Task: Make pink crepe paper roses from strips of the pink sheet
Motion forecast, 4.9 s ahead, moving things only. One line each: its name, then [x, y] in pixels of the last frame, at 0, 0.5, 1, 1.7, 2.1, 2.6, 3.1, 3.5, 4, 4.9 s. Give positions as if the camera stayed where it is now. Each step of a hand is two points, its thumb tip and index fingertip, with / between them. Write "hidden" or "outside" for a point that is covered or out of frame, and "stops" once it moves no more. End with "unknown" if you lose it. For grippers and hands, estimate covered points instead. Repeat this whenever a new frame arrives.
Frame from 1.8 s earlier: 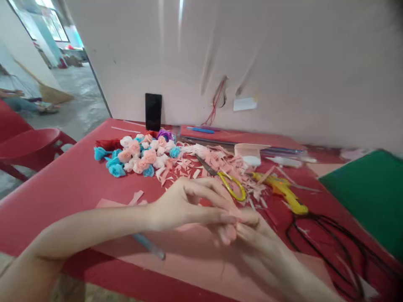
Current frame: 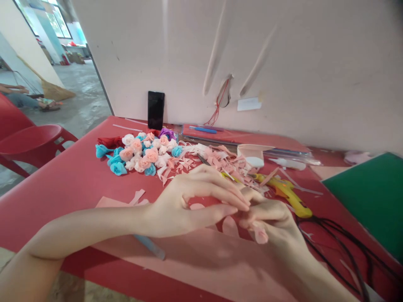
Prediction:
pink crepe paper rose on a wire stem: [261, 236] [240, 229] [244, 222] [247, 222] [243, 219] [240, 213] [240, 211] [239, 213] [236, 211] [241, 221]
left hand: [237, 205]/[249, 218] [238, 212]/[248, 217] [235, 216]/[251, 203] [248, 227]/[257, 227] [238, 222]/[249, 213] [235, 216]/[245, 197] [237, 215]/[245, 191] [238, 215]/[240, 186] [235, 215]/[239, 197] [246, 225]/[250, 238]
right hand: [246, 224]/[238, 238] [228, 222]/[225, 236] [233, 218]/[228, 231] [239, 225]/[237, 242] [227, 220]/[220, 230] [231, 222]/[226, 213] [234, 222]/[226, 221] [233, 219]/[224, 218] [232, 221]/[223, 222] [237, 236]/[232, 238]

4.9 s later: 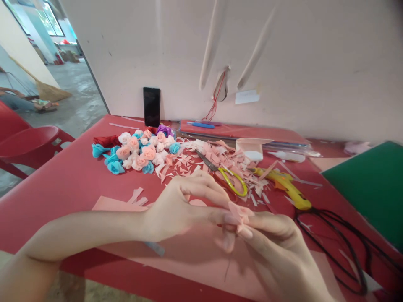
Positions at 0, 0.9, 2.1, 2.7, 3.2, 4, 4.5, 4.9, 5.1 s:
pink crepe paper rose on a wire stem: [238, 216] [236, 215] [245, 241] [231, 237] [221, 230] [215, 239] [215, 235] [217, 233] [218, 231]
left hand: [243, 220]/[246, 233] [239, 225]/[233, 227] [252, 248]/[238, 238] [236, 232]/[225, 235] [215, 232]/[217, 234] [211, 244]/[214, 245] [214, 233]/[217, 241] [215, 237]/[219, 238] [219, 234]/[219, 236]
right hand: [234, 231]/[229, 233] [231, 223]/[227, 234] [235, 227]/[226, 240] [237, 236]/[228, 256] [233, 245]/[234, 265] [217, 239]/[227, 285] [226, 244]/[215, 276] [230, 244]/[230, 275] [234, 237]/[227, 262]

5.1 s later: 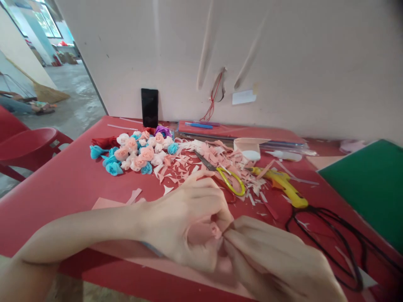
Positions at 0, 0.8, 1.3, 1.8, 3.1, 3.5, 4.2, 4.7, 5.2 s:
pink crepe paper rose on a wire stem: [215, 231] [236, 219] [235, 230] [238, 226] [227, 205] [231, 215] [231, 202] [230, 209] [231, 214]
left hand: [216, 234]/[216, 236] [235, 219]/[226, 222] [240, 234]/[231, 231] [241, 228]/[235, 229] [220, 198]/[224, 208] [232, 212]/[219, 215] [227, 206]/[232, 213] [231, 222]/[238, 210] [231, 228]/[237, 214]
right hand: [230, 236]/[224, 261] [217, 227]/[205, 225] [217, 225]/[206, 219] [228, 219]/[214, 215] unknown

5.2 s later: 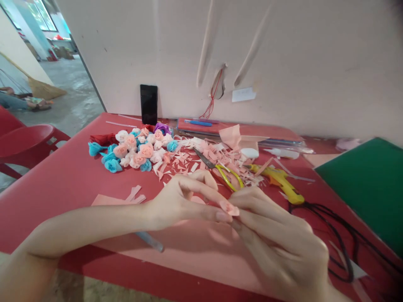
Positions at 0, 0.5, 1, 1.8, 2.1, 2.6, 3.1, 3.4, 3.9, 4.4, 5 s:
pink crepe paper rose on a wire stem: [230, 209] [230, 219] [251, 241] [244, 253] [241, 249] [237, 236] [222, 228] [182, 234] [177, 248] stops
left hand: [231, 223]/[237, 208] [235, 223]/[241, 224] [237, 228]/[236, 240] [247, 245]/[229, 252] [243, 237]/[226, 250] [230, 202]/[233, 238] [214, 180]/[216, 196] [172, 194]/[172, 207] [160, 207]/[158, 207] stops
right hand: [231, 213]/[230, 233] [229, 216]/[225, 235] [240, 231]/[234, 250] [235, 237]/[245, 261] [232, 238]/[240, 260] [235, 230]/[228, 243] [226, 223]/[214, 236] [196, 230]/[189, 246] [194, 242]/[179, 248] stops

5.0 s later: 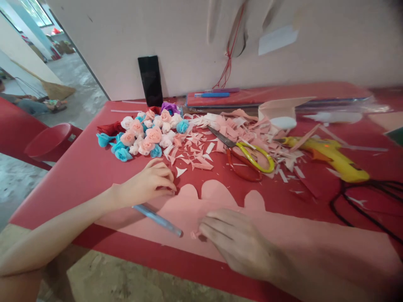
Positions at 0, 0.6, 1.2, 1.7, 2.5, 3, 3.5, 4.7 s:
pink crepe paper rose on a wire stem: [195, 234] [195, 234] [194, 235] [194, 235] [195, 228] [194, 228] [247, 208] [284, 193]
small pink crepe paper petal: hidden hidden hidden hidden [172, 187] [172, 187] [215, 174] [267, 203]
left hand: [176, 191]/[174, 195] [175, 191]/[171, 196] [169, 191]/[171, 199] [171, 190]/[171, 196] [172, 182]/[173, 183] [175, 182]/[174, 184] [212, 166]/[209, 170] [262, 197]/[290, 205]
right hand: [214, 229]/[198, 235] [212, 229]/[199, 236] [210, 231]/[198, 235] [208, 232]/[198, 235] [211, 224]/[198, 227] [210, 224]/[197, 224] [247, 196]/[228, 203] [266, 187]/[252, 197]

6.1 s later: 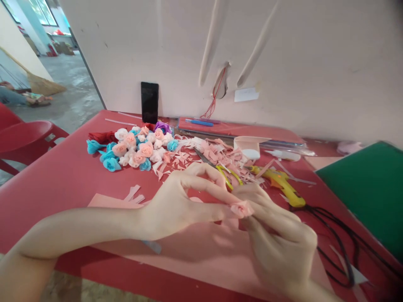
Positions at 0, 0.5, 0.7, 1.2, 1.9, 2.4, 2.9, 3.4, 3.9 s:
pink crepe paper rose on a wire stem: [242, 209] [236, 201] [235, 199] [240, 187] [236, 198] [233, 201] [237, 204] [244, 216] [242, 226]
left hand: [244, 217]/[252, 211] [238, 207]/[242, 204] [239, 206]/[244, 205] [231, 191]/[237, 193] [240, 204]/[240, 201] [231, 209]/[230, 209] [238, 207]/[234, 214] [241, 216]/[240, 221] [239, 206]/[234, 234]
right hand: [232, 206]/[225, 219] [234, 199]/[226, 193] [231, 201]/[228, 204] [236, 196]/[236, 196] [228, 207]/[232, 221] [225, 216]/[222, 219] [229, 215]/[229, 227] [229, 215]/[227, 221] [239, 213]/[228, 223]

